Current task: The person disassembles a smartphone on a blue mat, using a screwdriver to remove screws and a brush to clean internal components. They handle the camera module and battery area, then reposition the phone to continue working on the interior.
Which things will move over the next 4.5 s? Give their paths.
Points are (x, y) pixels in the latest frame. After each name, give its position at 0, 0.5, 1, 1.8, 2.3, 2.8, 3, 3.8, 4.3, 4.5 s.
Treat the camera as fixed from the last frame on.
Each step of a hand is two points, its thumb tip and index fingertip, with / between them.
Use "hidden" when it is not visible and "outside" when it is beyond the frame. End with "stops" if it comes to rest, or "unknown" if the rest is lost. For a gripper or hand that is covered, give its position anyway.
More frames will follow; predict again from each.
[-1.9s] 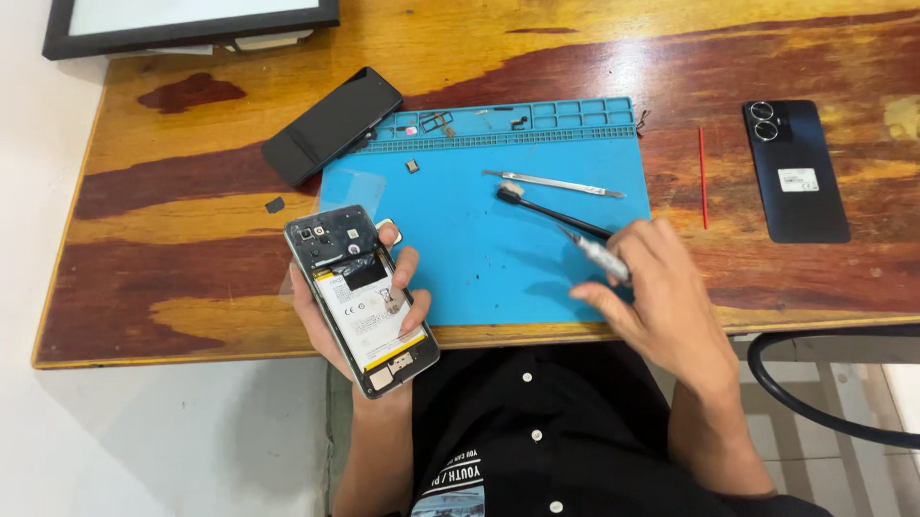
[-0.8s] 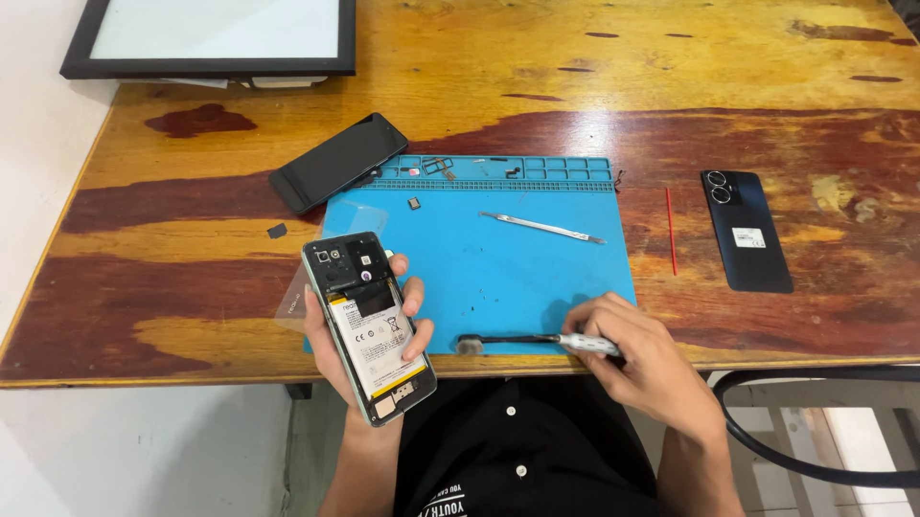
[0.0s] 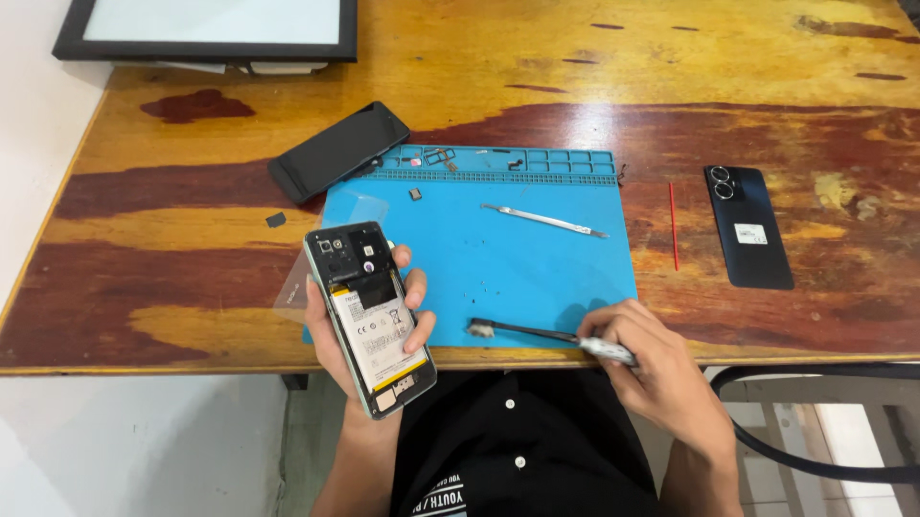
silver precision screwdriver: (604, 349) (599, 330) (596, 315) (576, 304) (589, 293) (631, 312) (597, 286) (580, 280) (603, 280) (573, 280)
black-handled cleaning brush: (546, 333) (537, 316) (549, 304) (529, 290) (548, 287) (572, 310) (558, 282) (547, 260) (568, 259) (545, 258)
right hand: (600, 354)/(608, 354) (591, 329)/(601, 334) (602, 323)/(604, 318) (578, 313)/(584, 311) (596, 301)/(602, 297) (612, 319)/(635, 321) (601, 296)/(601, 290) (593, 292)/(594, 281) (612, 288)/(613, 283) (589, 286)/(590, 279)

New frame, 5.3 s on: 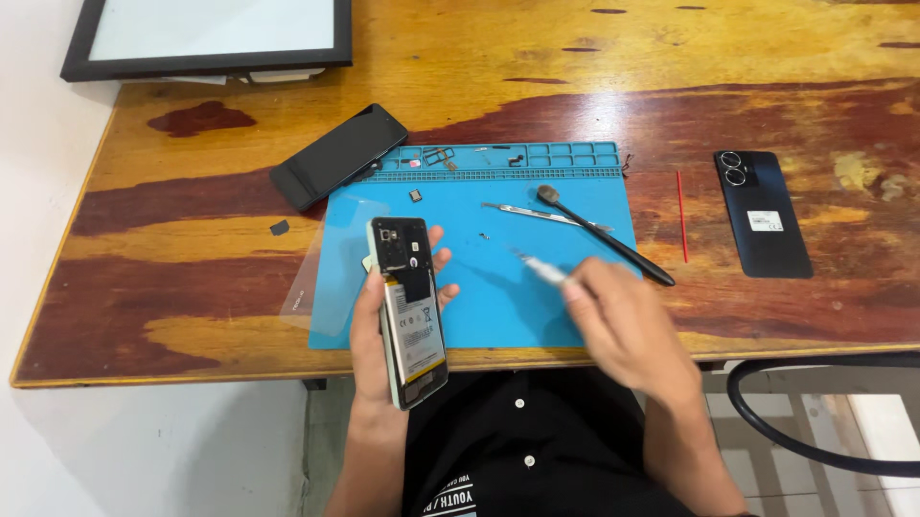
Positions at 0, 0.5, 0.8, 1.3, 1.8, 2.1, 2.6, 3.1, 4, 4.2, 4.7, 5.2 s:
opened smartphone with exposed battery: (408, 312) (424, 314) (427, 314) (437, 325) (430, 319) (436, 321) (431, 319) (433, 325) (433, 329) stops
silver precision screwdriver: (551, 274) (521, 285) (523, 286) (529, 288) (518, 285) (524, 289) stops
left hand: (367, 271)/(409, 229) (386, 268)/(435, 236) (393, 267)/(441, 237) (439, 335)/(454, 257) (425, 333)/(447, 257) (432, 340)/(456, 260) (424, 342)/(455, 259) (427, 349)/(462, 265) (426, 359)/(465, 272) (423, 361)/(465, 273) (422, 364)/(463, 279) (418, 359)/(458, 279)
right hand: (568, 285)/(577, 287) (519, 296)/(527, 278) (521, 295)/(528, 280) (526, 293)/(537, 283) (509, 295)/(519, 280) (515, 286)/(523, 285) (509, 303)/(513, 284) (518, 306)/(520, 288) (518, 310)/(520, 291) (517, 306)/(521, 289) (517, 304)/(521, 287) (514, 316)/(520, 276)

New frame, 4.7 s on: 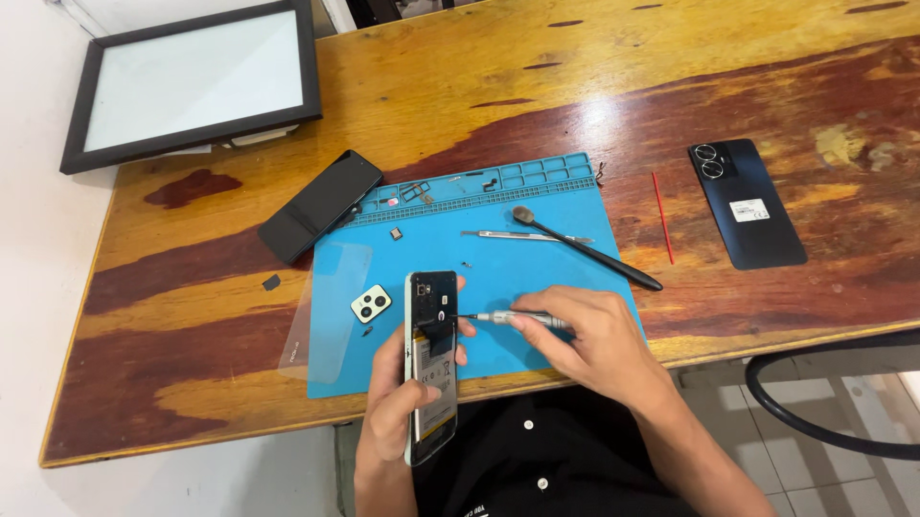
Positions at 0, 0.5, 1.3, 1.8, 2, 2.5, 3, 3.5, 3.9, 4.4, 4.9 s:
opened smartphone with exposed battery: (431, 366) (428, 364) (427, 362) (427, 362) (428, 362) (430, 362) (430, 363) (429, 364) (431, 363) (431, 364) (409, 297)
silver precision screwdriver: (517, 317) (515, 318) (517, 310) (521, 310) (520, 311) (520, 316) (521, 315) (522, 314) (523, 316) (524, 312) (554, 284)
left hand: (425, 398)/(457, 307) (421, 394)/(452, 307) (421, 390)/(452, 307) (421, 390)/(452, 307) (421, 389)/(452, 308) (423, 393)/(454, 304) (424, 394)/(456, 299) (425, 393)/(454, 302) (423, 395)/(455, 304) (426, 393)/(455, 302) (429, 320)/(405, 208)
right hand: (513, 326)/(515, 308) (511, 339)/(511, 298) (512, 330)/(526, 271) (516, 328)/(529, 272) (515, 332)/(523, 279) (516, 330)/(516, 311) (518, 330)/(517, 308) (513, 333)/(522, 282) (515, 340)/(526, 286) (522, 322)/(522, 303) (547, 286)/(551, 276)

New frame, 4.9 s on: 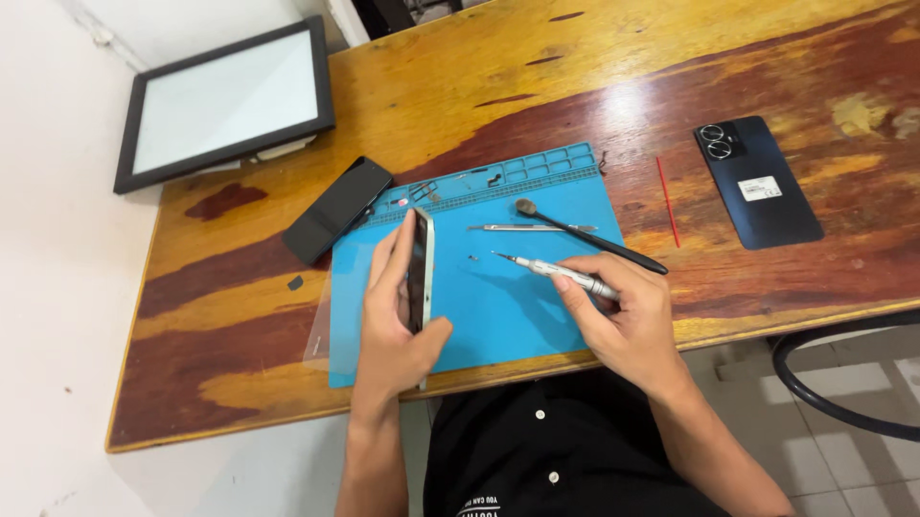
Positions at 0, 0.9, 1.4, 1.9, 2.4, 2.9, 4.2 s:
opened smartphone with exposed battery: (421, 292) (381, 299) (439, 299) (466, 316) (469, 308) (471, 295) (408, 293)
silver precision screwdriver: (563, 274) (586, 267) (554, 273) (552, 253) (560, 241) (553, 253) (585, 247)
left hand: (441, 313)/(413, 207) (407, 322)/(384, 239) (429, 286)/(445, 241) (486, 341)/(492, 278) (482, 336)/(499, 288) (487, 333)/(494, 268) (435, 309)/(436, 258)
right hand: (556, 277)/(560, 266) (584, 269)/(583, 258) (561, 274)/(568, 285) (511, 293)/(556, 286) (502, 270)/(549, 279) (501, 268)/(534, 280) (558, 254)/(586, 278)

